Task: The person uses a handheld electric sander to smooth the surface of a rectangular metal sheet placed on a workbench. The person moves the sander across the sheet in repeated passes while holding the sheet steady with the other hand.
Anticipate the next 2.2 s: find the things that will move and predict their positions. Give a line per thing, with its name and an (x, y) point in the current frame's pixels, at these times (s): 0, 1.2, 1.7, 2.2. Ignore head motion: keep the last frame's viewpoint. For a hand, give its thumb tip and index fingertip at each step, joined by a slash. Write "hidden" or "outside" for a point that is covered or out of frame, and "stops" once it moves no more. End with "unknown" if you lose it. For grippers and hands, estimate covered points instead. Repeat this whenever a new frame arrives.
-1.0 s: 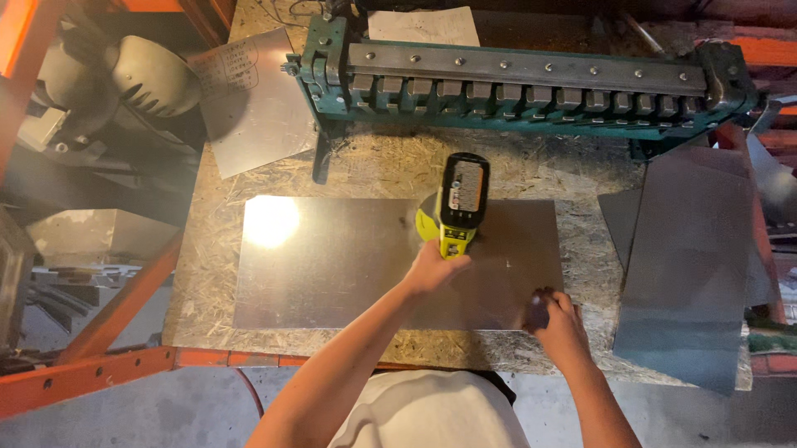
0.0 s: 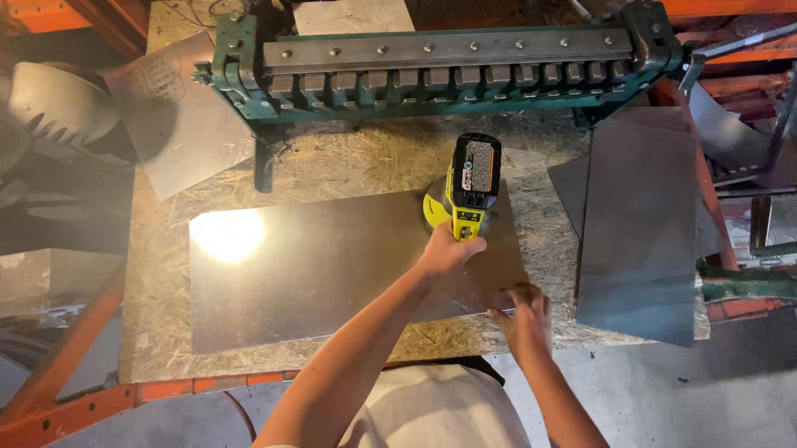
yellow-green and black electric sander: (464, 189) (500, 250) (465, 272) (409, 281)
left hand: (484, 246)/(471, 243) (508, 313)/(500, 305) (470, 331)/(457, 330) (402, 335)/(401, 338)
right hand: (486, 311)/(504, 292) (517, 316)/(519, 301) stops

